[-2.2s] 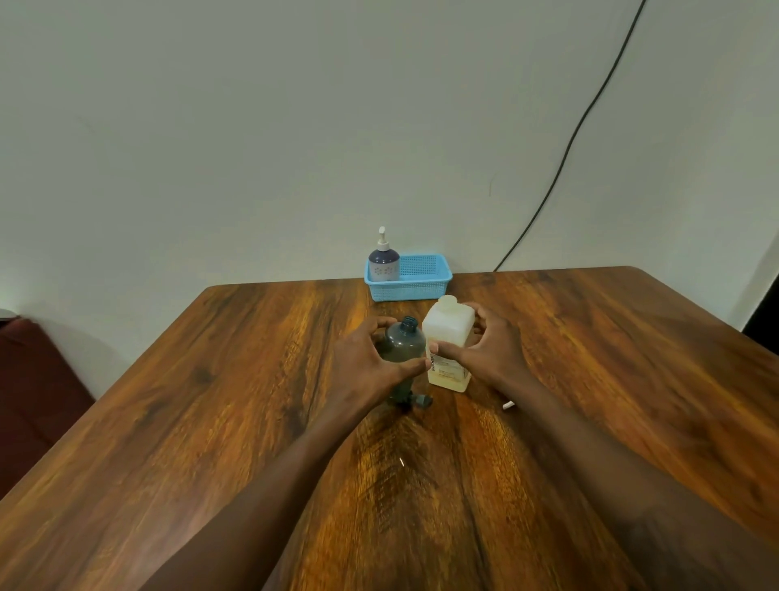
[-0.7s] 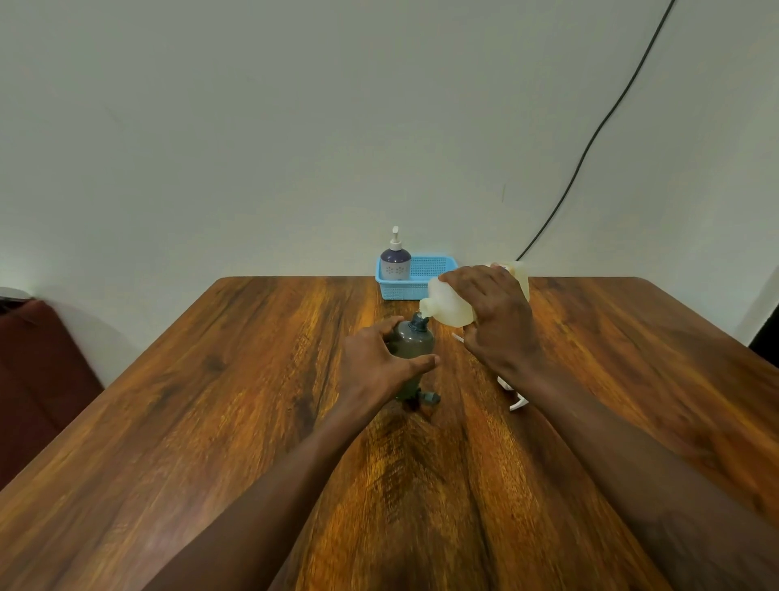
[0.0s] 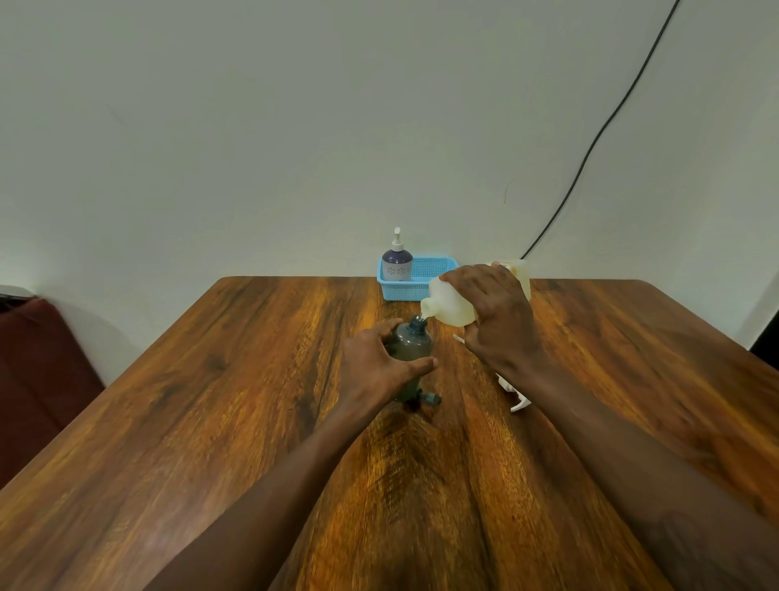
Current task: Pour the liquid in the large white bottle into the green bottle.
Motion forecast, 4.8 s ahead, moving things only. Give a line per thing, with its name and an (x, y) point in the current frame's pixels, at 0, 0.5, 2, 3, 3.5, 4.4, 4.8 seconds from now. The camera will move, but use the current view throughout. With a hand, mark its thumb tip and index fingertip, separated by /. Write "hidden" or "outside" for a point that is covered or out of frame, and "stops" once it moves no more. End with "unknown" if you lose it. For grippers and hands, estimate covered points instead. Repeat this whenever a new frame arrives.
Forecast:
large white bottle: (473, 295) (472, 294) (476, 293) (478, 291) (476, 292) (472, 294) (450, 335)
green bottle: (410, 357) (408, 358) (408, 363) (410, 365) (410, 366) (411, 369) (390, 361)
left hand: (436, 358)/(404, 315) (434, 360)/(402, 318) (434, 364)/(402, 322) (435, 368)/(399, 323) (436, 370)/(402, 325) (436, 371)/(405, 327) (416, 363)/(390, 321)
right hand: (462, 322)/(452, 274) (460, 322)/(450, 273) (461, 323)/(447, 276) (458, 327)/(441, 280) (457, 326)/(438, 282) (454, 327)/(432, 285) (430, 343)/(453, 291)

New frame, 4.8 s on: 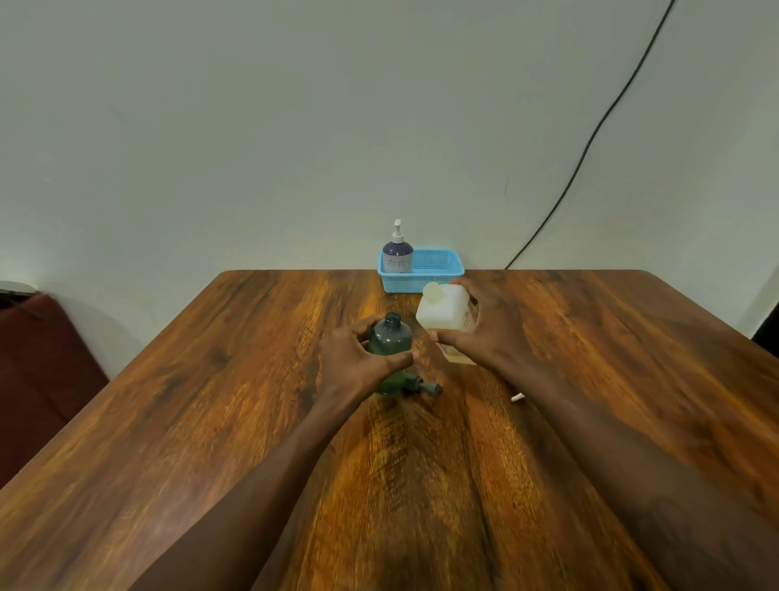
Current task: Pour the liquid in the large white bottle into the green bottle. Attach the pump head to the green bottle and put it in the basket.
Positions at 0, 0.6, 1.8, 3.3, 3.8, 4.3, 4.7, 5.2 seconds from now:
green bottle: (391, 352) (387, 358) (355, 366) (382, 344) (395, 326) (406, 320) (406, 316) (404, 312)
dark green pump head: (424, 386) (424, 386) (393, 350) (389, 279) (406, 249) (417, 247) (423, 243) (412, 245)
left hand: (417, 354)/(391, 313) (413, 358)/(386, 319) (381, 368)/(353, 327) (411, 333)/(375, 291) (429, 315)/(394, 278) (438, 307)/(401, 274) (441, 307)/(403, 274) (436, 298)/(402, 270)
right hand: (431, 334)/(454, 283) (439, 333)/(475, 285) (401, 348)/(386, 340) (390, 294)/(380, 276) (383, 262)/(398, 250) (381, 257)/(407, 224) (389, 264)/(425, 232) (397, 277)/(418, 236)

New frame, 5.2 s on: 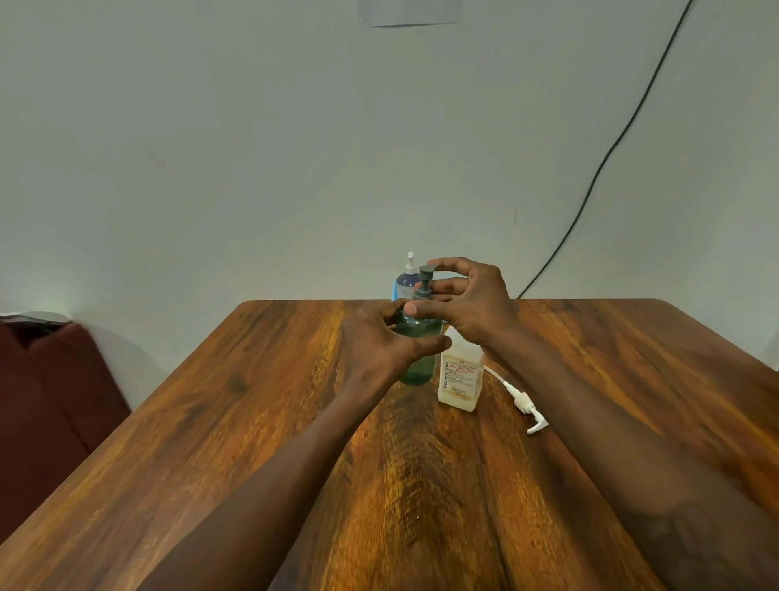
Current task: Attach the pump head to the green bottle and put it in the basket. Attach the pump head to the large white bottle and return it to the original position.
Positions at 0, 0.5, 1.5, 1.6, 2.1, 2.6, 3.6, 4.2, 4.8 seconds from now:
large white bottle: (461, 370) (461, 370) (461, 370) (461, 370) (461, 370) (461, 370) (455, 372) (428, 366) (428, 357)
green bottle: (417, 344) (420, 339) (457, 263) (458, 264) (457, 282) (456, 289) (463, 293) stops
dark green pump head: (425, 280) (429, 280) (463, 220) (465, 224) (458, 252) (459, 264) stops
white pump head: (525, 403) (525, 403) (525, 403) (525, 403) (525, 403) (525, 403) (518, 405) (492, 284) (477, 249)
left hand: (448, 330)/(415, 302) (455, 329)/(412, 294) (477, 257)/(455, 244) (473, 258)/(455, 245) (467, 282)/(453, 276) (468, 285)/(446, 277) (468, 377)/(453, 333) (443, 364)/(415, 323) (444, 353)/(414, 312)
right hand: (411, 309)/(431, 270) (421, 273)/(447, 269) (452, 236)/(466, 221) (454, 239)/(468, 226) (450, 266)/(461, 255) (455, 275)/(469, 264) (524, 412)/(510, 419) (485, 293)/(489, 273) (472, 253)/(476, 238)

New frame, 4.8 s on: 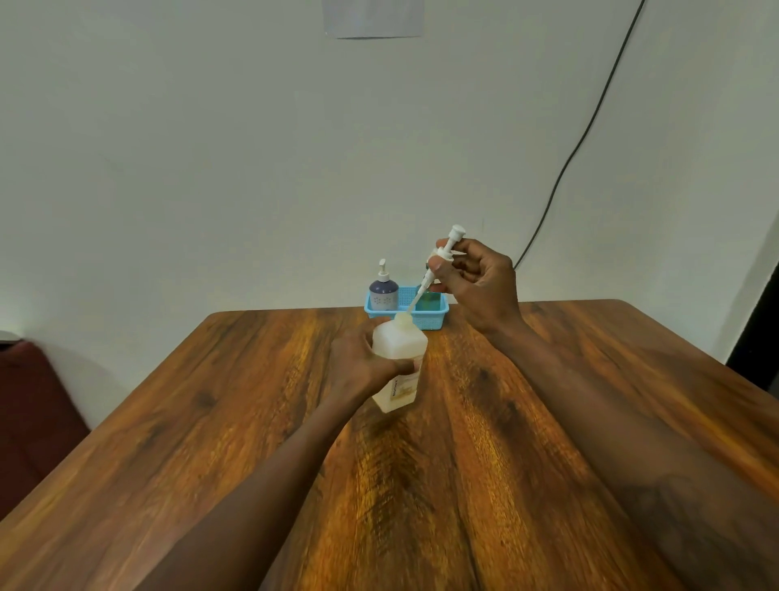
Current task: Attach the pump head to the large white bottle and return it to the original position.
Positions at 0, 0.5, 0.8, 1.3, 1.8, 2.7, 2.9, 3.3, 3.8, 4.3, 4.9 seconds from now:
large white bottle: (398, 363) (412, 346) (415, 346) (421, 353) (418, 346) (420, 343) (423, 347) (425, 348) (421, 344) (421, 344) (447, 331)
white pump head: (442, 256) (422, 274) (431, 275) (435, 279) (423, 272) (429, 269) (442, 274) (429, 272) (427, 271) (430, 272) (458, 262)
left hand: (413, 359)/(383, 319) (435, 331)/(402, 296) (438, 332)/(406, 293) (445, 335)/(412, 304) (439, 330)/(409, 299) (444, 327)/(414, 297) (446, 332)/(419, 299) (446, 334)/(419, 305) (442, 330)/(416, 298) (447, 331)/(419, 296) (478, 316)/(444, 285)
right hand: (435, 260)/(439, 245) (409, 294)/(422, 278) (405, 291)/(431, 288) (400, 295)/(438, 301) (417, 291)/(422, 268) (408, 293)/(434, 276) (410, 292)/(429, 273) (418, 289)/(422, 276) (424, 285)/(413, 274) (411, 289)/(428, 278) (444, 271)/(453, 261)

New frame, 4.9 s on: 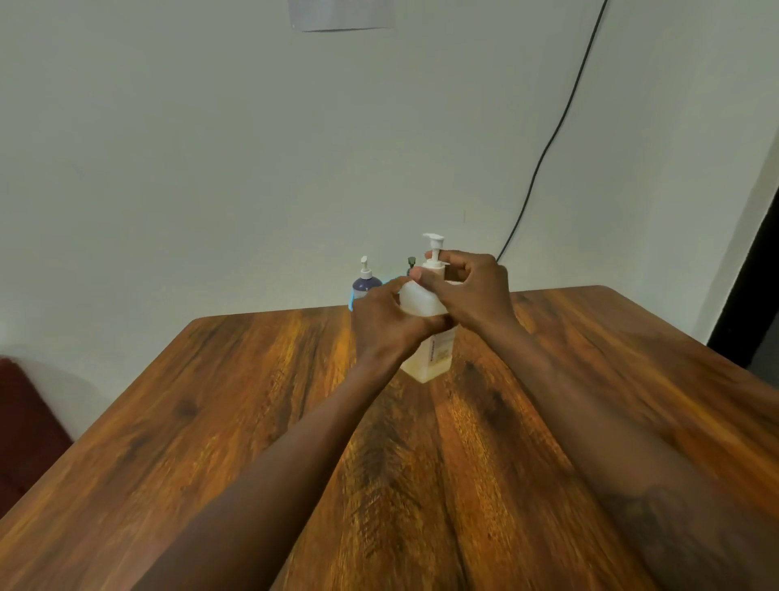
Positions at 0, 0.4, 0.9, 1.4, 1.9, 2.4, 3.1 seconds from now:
large white bottle: (427, 327) (457, 322) (454, 328) (469, 328) (492, 283) (522, 254) (517, 264)
white pump head: (435, 256) (463, 246) (457, 264) (470, 260) (499, 233) (530, 218) (519, 235)
left hand: (456, 310)/(422, 280) (431, 291)/(438, 286) (469, 309)/(437, 294) (466, 300)/(449, 288) (499, 276)/(474, 251) (529, 244)/(507, 232) (519, 258)/(501, 250)
right hand: (420, 266)/(429, 256) (452, 254)/(451, 235) (453, 249)/(443, 243) (463, 240)/(457, 243) (481, 243)/(500, 240) (515, 227)/(526, 229) (505, 241)/(522, 244)

